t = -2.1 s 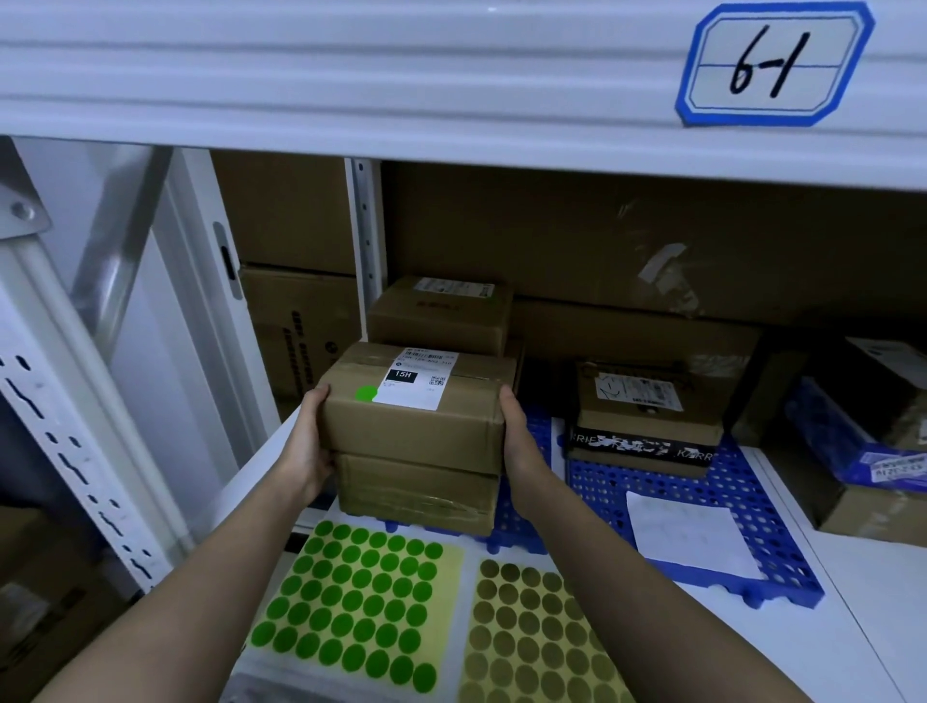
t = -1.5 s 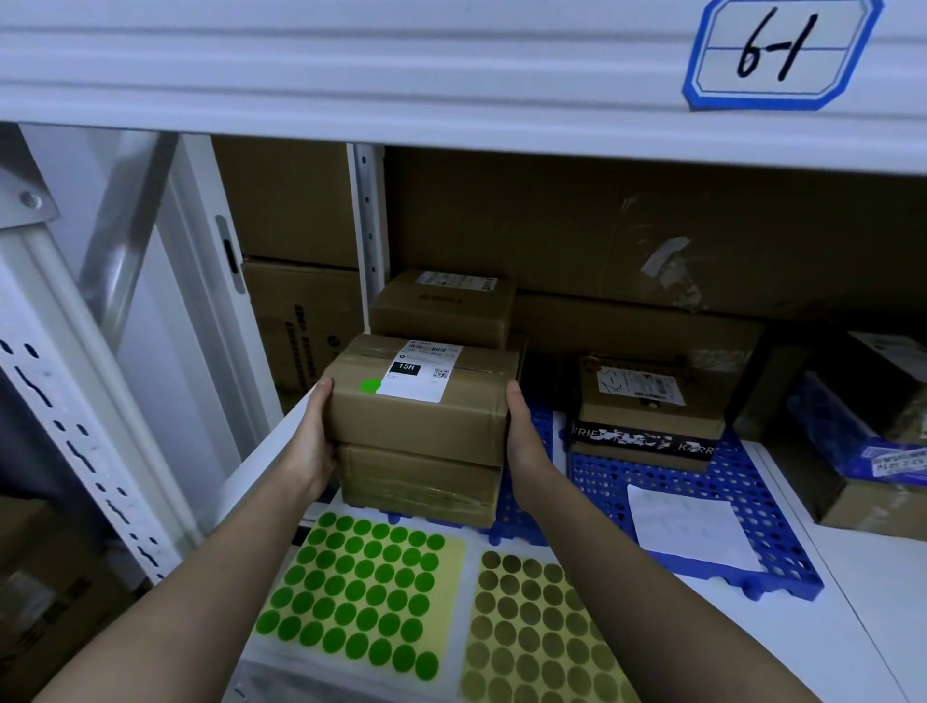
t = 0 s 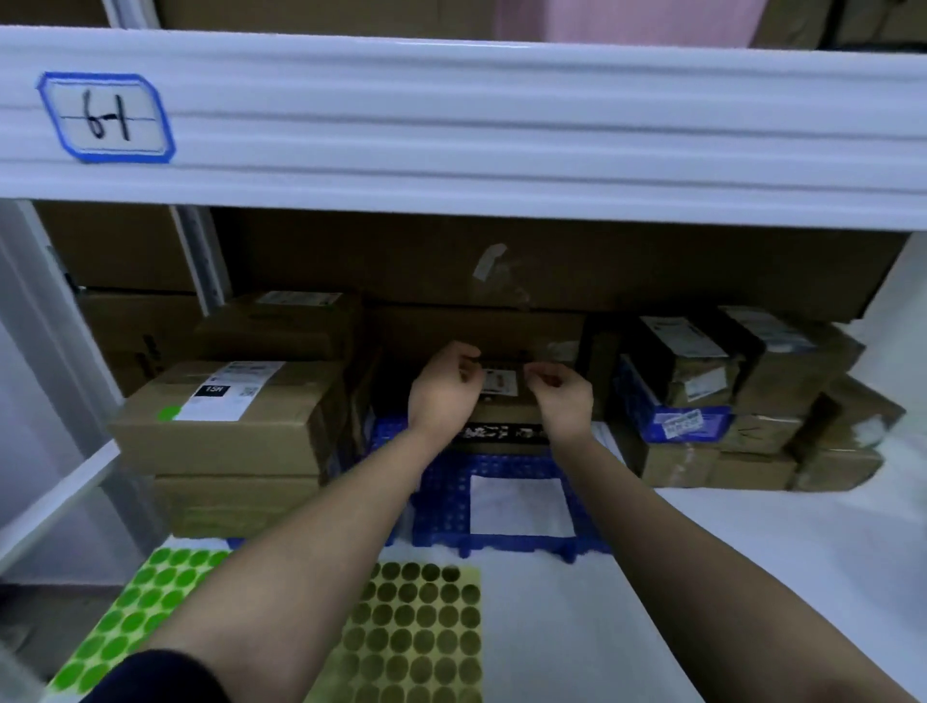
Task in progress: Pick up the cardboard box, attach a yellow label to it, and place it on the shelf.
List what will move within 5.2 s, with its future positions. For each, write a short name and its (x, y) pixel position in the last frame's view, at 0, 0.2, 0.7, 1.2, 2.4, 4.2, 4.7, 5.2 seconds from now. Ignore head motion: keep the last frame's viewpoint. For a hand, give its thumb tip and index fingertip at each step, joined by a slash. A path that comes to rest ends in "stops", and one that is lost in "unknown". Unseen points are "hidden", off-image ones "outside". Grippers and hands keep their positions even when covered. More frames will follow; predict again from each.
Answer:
small narrow cardboard box: (681, 359) (681, 359) (681, 359) (682, 359) (634, 343) (491, 463) (525, 509) (563, 582)
left hand: (476, 363)/(477, 351) (541, 373)/(538, 361) (684, 372)/(638, 354) (723, 359)/(687, 355) (642, 338)/(611, 344) (423, 412)/(443, 389) (472, 471)/(482, 473) (526, 547)/(554, 551)
right hand: (528, 370)/(523, 366) (600, 376)/(588, 367) (744, 363)/(753, 343) (752, 362)/(763, 350) (689, 341)/(699, 341) (514, 440)/(539, 420) (569, 494)/(560, 481) (592, 555)/(566, 560)

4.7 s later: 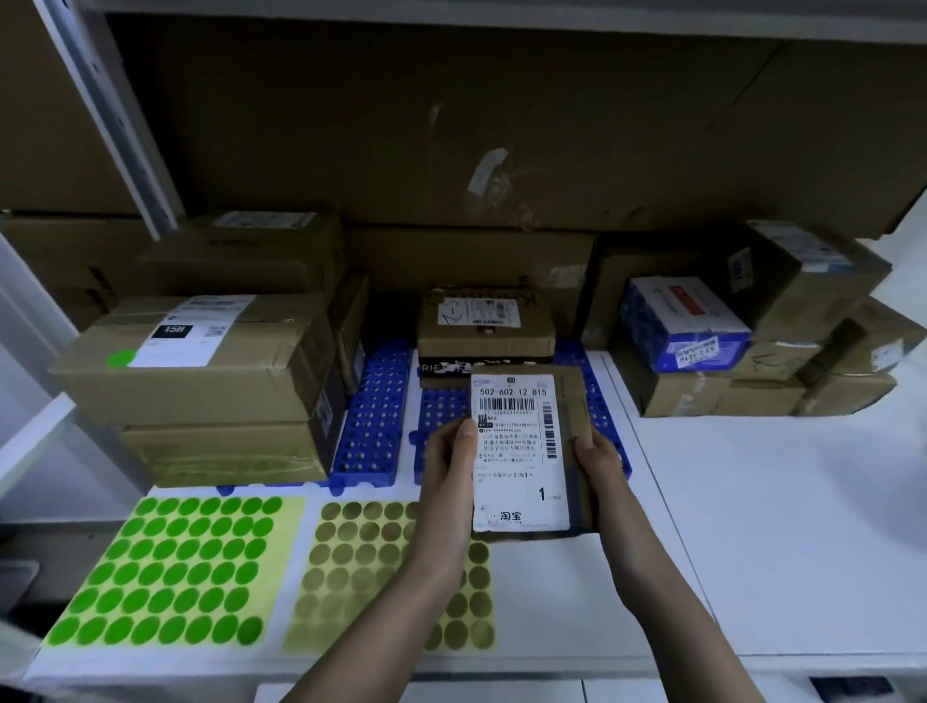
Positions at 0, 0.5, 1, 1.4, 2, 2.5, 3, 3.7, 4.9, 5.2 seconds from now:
small narrow cardboard box: (529, 451) (574, 522) (577, 535) stops
sheet of yellow round stickers: (388, 575) (388, 575) (388, 575) (388, 575) (388, 575) (388, 575) (388, 575) (379, 572) (375, 550) (382, 547)
left hand: (475, 419)/(485, 419) (532, 491)/(560, 493) (540, 500)/(568, 509) (541, 515)/(564, 519) (439, 523)/(446, 500) (450, 565)/(441, 500) (445, 567)/(433, 500) (438, 497)/(435, 454) (429, 446)/(451, 443) (430, 446)/(451, 439)
right hand: (577, 435)/(566, 420) (600, 496)/(573, 501) (592, 493)/(578, 513) (593, 510)/(593, 517) (472, 480)/(459, 459) (442, 506)/(475, 484) (464, 513)/(471, 490) (449, 502)/(455, 479) (441, 473)/(443, 465) (445, 473)/(446, 461)

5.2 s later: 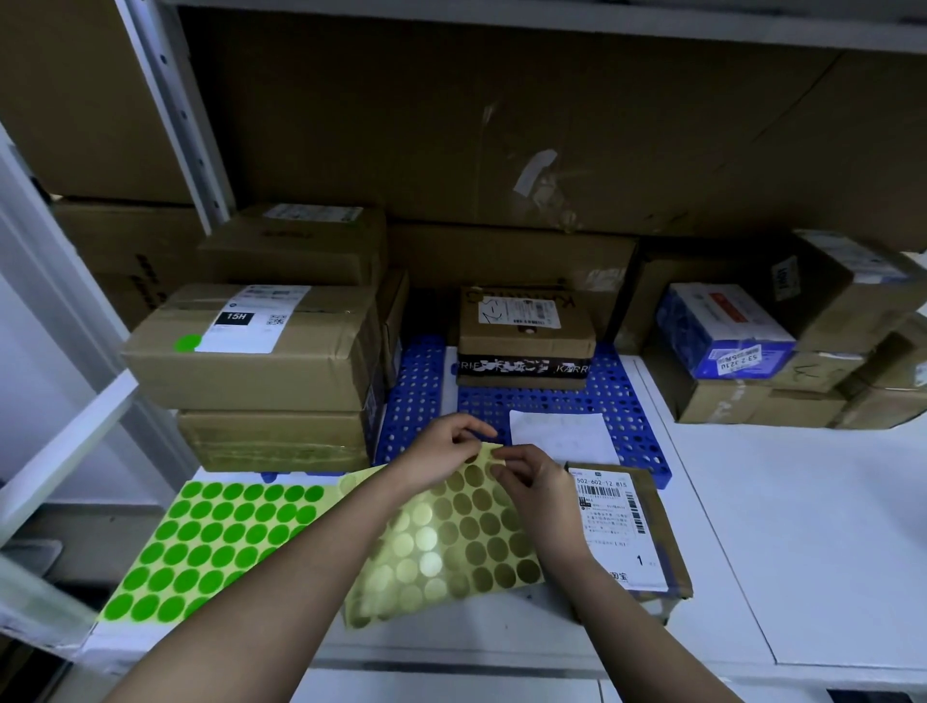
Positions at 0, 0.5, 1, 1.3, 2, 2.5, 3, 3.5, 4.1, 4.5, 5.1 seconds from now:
sheet of yellow round stickers: (437, 536) (430, 533) (432, 539) (430, 536) (421, 557) (430, 552) stops
round yellow sticker: hidden hidden hidden hidden (501, 480) (547, 462) (647, 521) (656, 576) (648, 574) stops
left hand: (476, 440)/(497, 434) (478, 445)/(495, 445) (475, 441)/(494, 442) (477, 445)/(495, 446) (488, 486)/(497, 469) (481, 474)/(497, 458) (591, 511)/(598, 497) (600, 535)/(620, 522) (600, 538)/(618, 520) (671, 578)/(627, 515) (650, 587)/(625, 514)
right hand: (492, 467)/(493, 456) (494, 469)/(495, 466) (495, 469)/(495, 461) (490, 478)/(491, 472) (508, 477)/(504, 471) (548, 460)/(553, 448) (660, 514)/(659, 515) (668, 568)/(670, 573) (656, 571)/(659, 577) (658, 572)/(663, 529) (654, 551)/(670, 515)

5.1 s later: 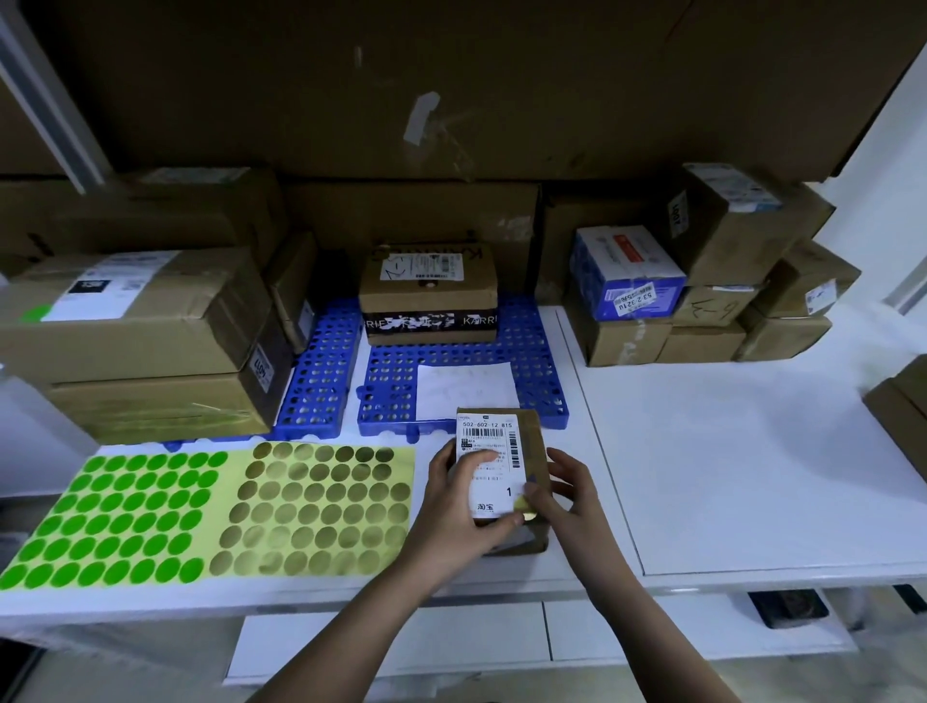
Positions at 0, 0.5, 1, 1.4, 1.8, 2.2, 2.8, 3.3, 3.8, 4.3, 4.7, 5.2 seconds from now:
small narrow cardboard box: (501, 478) (501, 478) (501, 478) (504, 467) (490, 368) (442, 277) (381, 237) (389, 248) (392, 246) (389, 239) stops
round yellow sticker: (524, 504) (524, 506) (526, 508) (533, 503) (522, 389) (467, 274) (391, 221) (395, 233) stops
left hand: (516, 515)/(497, 451) (510, 516)/(497, 451) (451, 448)/(447, 435) (474, 443)/(484, 438) (446, 356)/(467, 361) (402, 261)/(421, 269) (343, 209)/(367, 219) (330, 220)/(357, 238) (336, 225)/(359, 244) (369, 204)/(359, 187) (496, 210)/(485, 203) (655, 246)/(654, 250)
right hand: (525, 483)/(543, 448) (521, 496)/(543, 452) (562, 456)/(551, 448) (536, 437)/(511, 435) (529, 350)/(512, 357) (474, 235)/(478, 267) (393, 193)/(410, 225) (400, 226)/(418, 241) (393, 234)/(413, 238) (447, 234)/(452, 235) (547, 229)/(544, 253) (705, 222)/(697, 252)

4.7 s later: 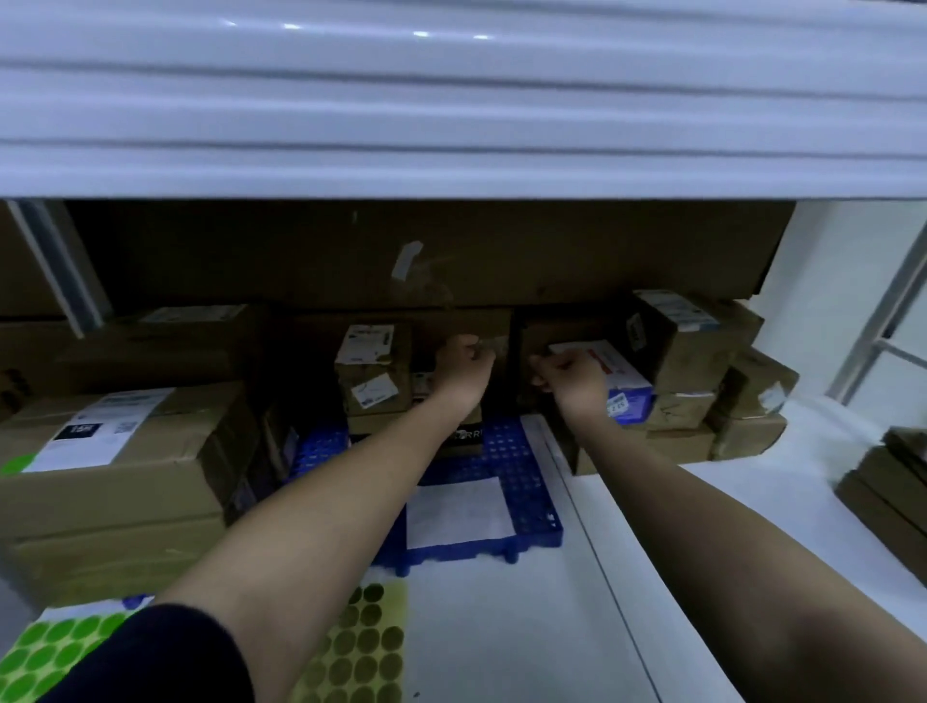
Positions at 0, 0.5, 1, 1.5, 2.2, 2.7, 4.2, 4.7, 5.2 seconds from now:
cardboard box with printed text: (678, 338) (678, 338) (678, 338) (690, 335) (712, 324) (626, 349) (457, 434) (433, 438) (446, 442)
left hand: (486, 341)/(474, 333) (628, 366)/(627, 369) (723, 380)/(699, 370) (711, 332)/(648, 328) (766, 358)/(716, 326) (626, 376)/(605, 359) (409, 442)/(404, 434) (345, 434)/(376, 411) unknown
right hand: (532, 354)/(531, 375) (666, 344)/(665, 370) (764, 368)/(752, 374) (753, 316)/(740, 335) (786, 298)/(782, 307) (692, 318)/(693, 317) (502, 419)/(479, 419) (485, 446)/(479, 401) unknown

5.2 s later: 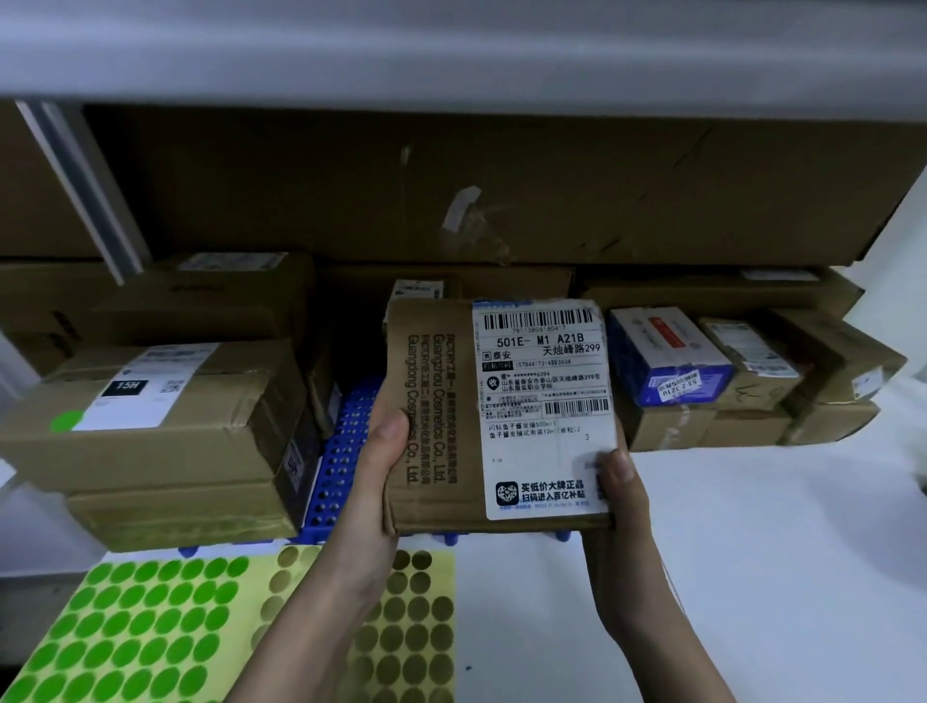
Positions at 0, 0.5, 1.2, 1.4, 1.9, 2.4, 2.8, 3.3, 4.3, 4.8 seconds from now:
cardboard box with printed text: (508, 425) (521, 430) (560, 554) (569, 570) (572, 573) (590, 566) stops

